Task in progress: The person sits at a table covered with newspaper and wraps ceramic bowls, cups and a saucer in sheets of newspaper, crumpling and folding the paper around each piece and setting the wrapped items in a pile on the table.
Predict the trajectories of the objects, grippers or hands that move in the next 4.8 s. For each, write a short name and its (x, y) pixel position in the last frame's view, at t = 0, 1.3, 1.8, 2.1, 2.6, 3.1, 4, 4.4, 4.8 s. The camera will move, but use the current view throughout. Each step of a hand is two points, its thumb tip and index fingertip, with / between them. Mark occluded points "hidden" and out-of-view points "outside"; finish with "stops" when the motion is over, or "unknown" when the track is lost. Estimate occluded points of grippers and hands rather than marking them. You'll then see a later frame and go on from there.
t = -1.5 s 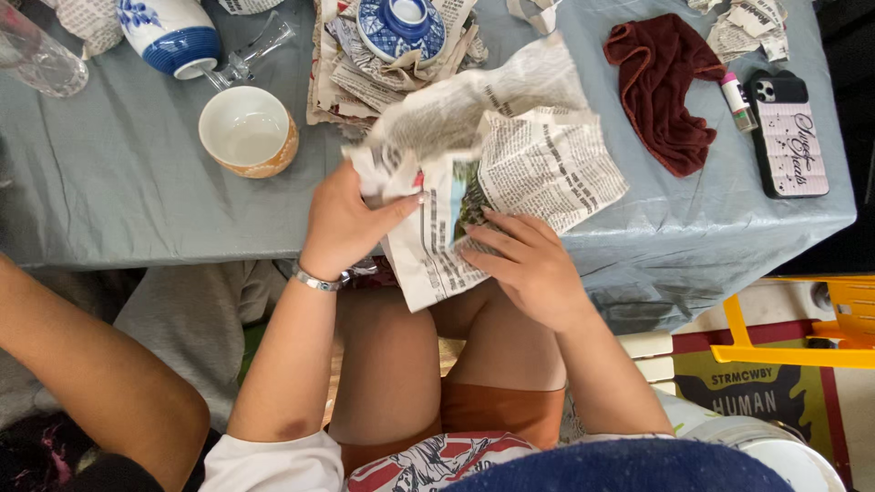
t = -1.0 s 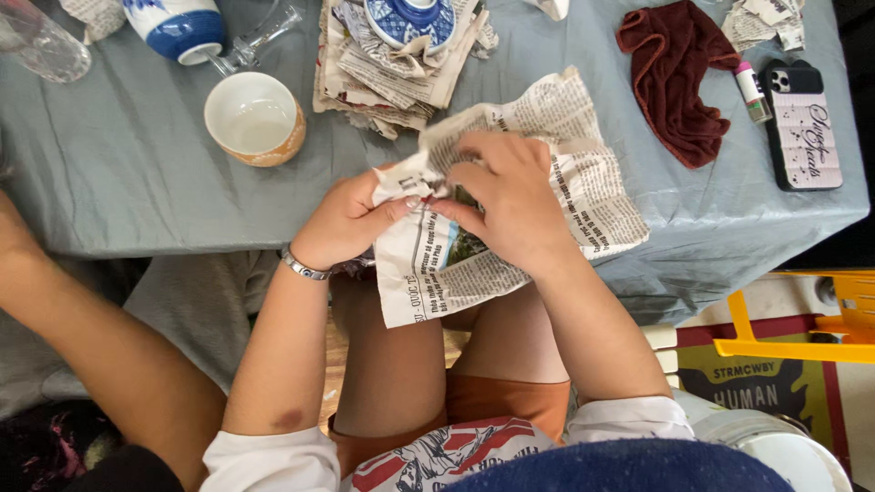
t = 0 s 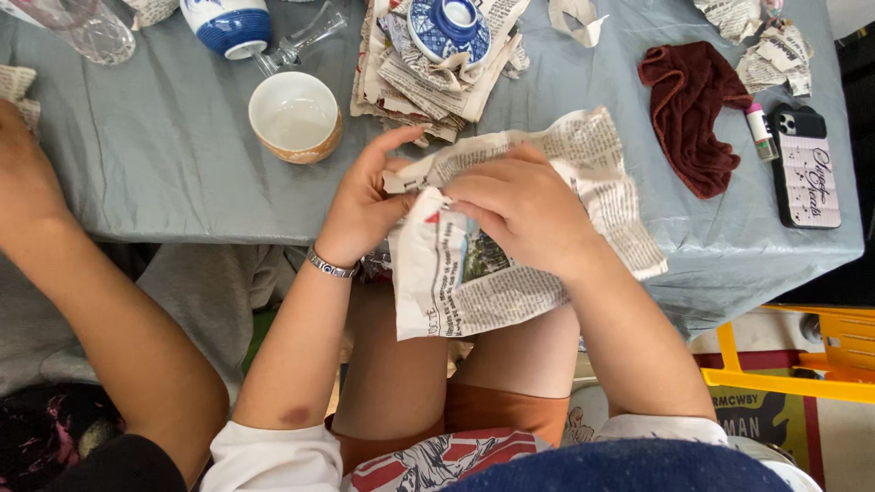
printed newspaper sheet: (517, 230) (505, 235) (508, 188) (504, 173) (526, 186) (521, 190) (521, 183) (515, 185) (531, 204)
left hand: (427, 197)/(416, 125) (409, 183)/(393, 115) (398, 165)/(374, 99) (564, 252)/(539, 203) (484, 196)/(498, 186) (488, 205)/(500, 186) (474, 216)/(487, 191) (485, 219)/(489, 171) (425, 301)/(452, 219)
right hand: (458, 208)/(452, 197) (607, 178)/(601, 172) (629, 166)/(630, 160) (621, 167)/(622, 160) (723, 227)/(691, 217) (629, 274)/(631, 258) (456, 267)/(471, 225) (593, 273)/(612, 219) (642, 257)/(623, 241)

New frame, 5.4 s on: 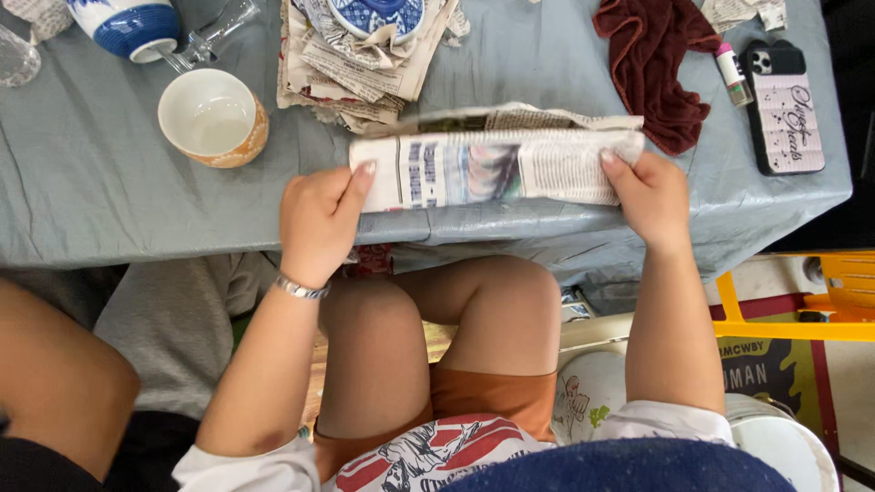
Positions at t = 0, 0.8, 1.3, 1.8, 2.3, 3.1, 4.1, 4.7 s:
printed newspaper sheet: (495, 161) (485, 161) (483, 178) (455, 208) (430, 159) (428, 199) outside (365, 53)
blue and white patterned saucer: (376, 12) (376, 12) (376, 12) (376, 12) (376, 12) (376, 12) hidden outside
left hand: (371, 176)/(350, 206) (535, 214)/(510, 138) (469, 228)/(492, 180) (415, 240)/(439, 224) (419, 199)/(410, 160) (396, 230)/(414, 208) outside (332, 8)/outside
right hand: (611, 160)/(608, 161) (565, 158)/(563, 119) (568, 285)/(564, 232) (512, 304)/(514, 231) (461, 168)/(474, 143) (477, 223)/(458, 212) (408, 26)/outside (387, 6)/outside

